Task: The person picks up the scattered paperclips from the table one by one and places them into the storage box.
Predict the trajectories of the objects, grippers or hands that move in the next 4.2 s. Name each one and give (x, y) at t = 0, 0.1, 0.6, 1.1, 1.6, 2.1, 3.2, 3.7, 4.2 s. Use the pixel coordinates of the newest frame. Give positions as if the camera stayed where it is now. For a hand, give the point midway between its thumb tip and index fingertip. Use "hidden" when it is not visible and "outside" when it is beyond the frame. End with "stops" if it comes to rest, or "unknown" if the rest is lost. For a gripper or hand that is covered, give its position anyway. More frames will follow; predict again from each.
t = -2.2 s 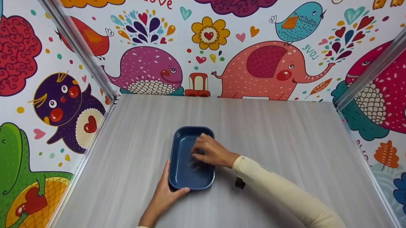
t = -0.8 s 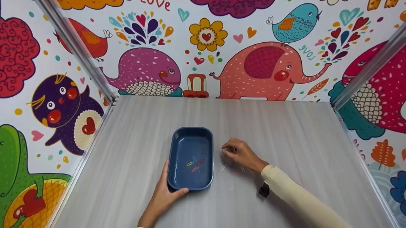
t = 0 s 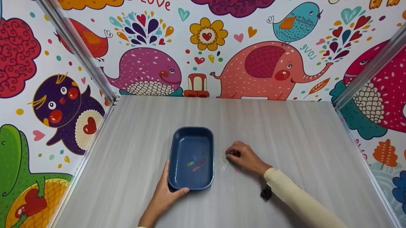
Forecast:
blue paperclip: hidden (228, 157) (227, 157) (225, 157) (225, 157) (226, 156) (218, 153) (212, 153) (207, 155)
right hand: (226, 158) (226, 158) (226, 159) (227, 160) (228, 161) (230, 160) (221, 156) (215, 156) (210, 158)

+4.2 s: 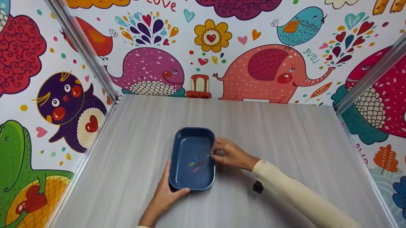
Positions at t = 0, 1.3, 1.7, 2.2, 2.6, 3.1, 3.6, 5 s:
blue paperclip: (208, 156) (197, 161) (194, 166) (190, 170) (189, 173) stops
right hand: (211, 159) (200, 164) (197, 166) (193, 171) (190, 173) (198, 165) (211, 163) (225, 169)

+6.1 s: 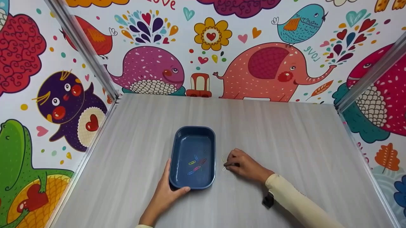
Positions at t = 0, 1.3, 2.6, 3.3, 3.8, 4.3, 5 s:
white paperclip: (225, 167) (225, 162) (211, 160) (203, 163) (199, 164) (193, 169) (187, 175)
right hand: (225, 171) (228, 167) (213, 165) (206, 166) (202, 166) (196, 171) (190, 177)

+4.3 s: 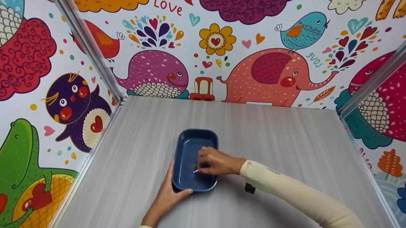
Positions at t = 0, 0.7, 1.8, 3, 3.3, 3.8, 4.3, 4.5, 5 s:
white paperclip: (196, 171) (189, 177) (194, 180) stops
right hand: (199, 174) (192, 179) (212, 173) (232, 172) (237, 172) (242, 173) (242, 177) stops

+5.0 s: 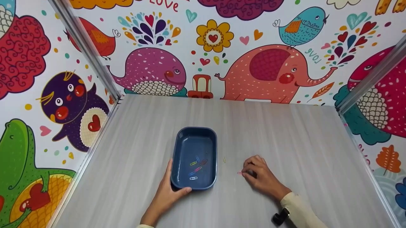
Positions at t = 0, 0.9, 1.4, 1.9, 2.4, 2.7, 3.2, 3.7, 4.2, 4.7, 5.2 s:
pink paperclip: (240, 173) (241, 171) (240, 169) (236, 165) (233, 163) (230, 163) (226, 163) (219, 164) (213, 165) (209, 166) (205, 168)
right hand: (242, 177) (245, 175) (241, 172) (238, 169) (235, 169) (232, 168) (227, 167) (221, 168) (216, 169) (211, 169) (208, 171)

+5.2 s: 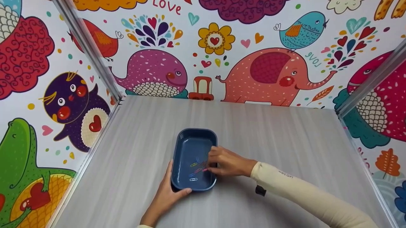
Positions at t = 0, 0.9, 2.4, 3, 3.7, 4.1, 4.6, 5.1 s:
right hand: (208, 172) (206, 176) (223, 165) stops

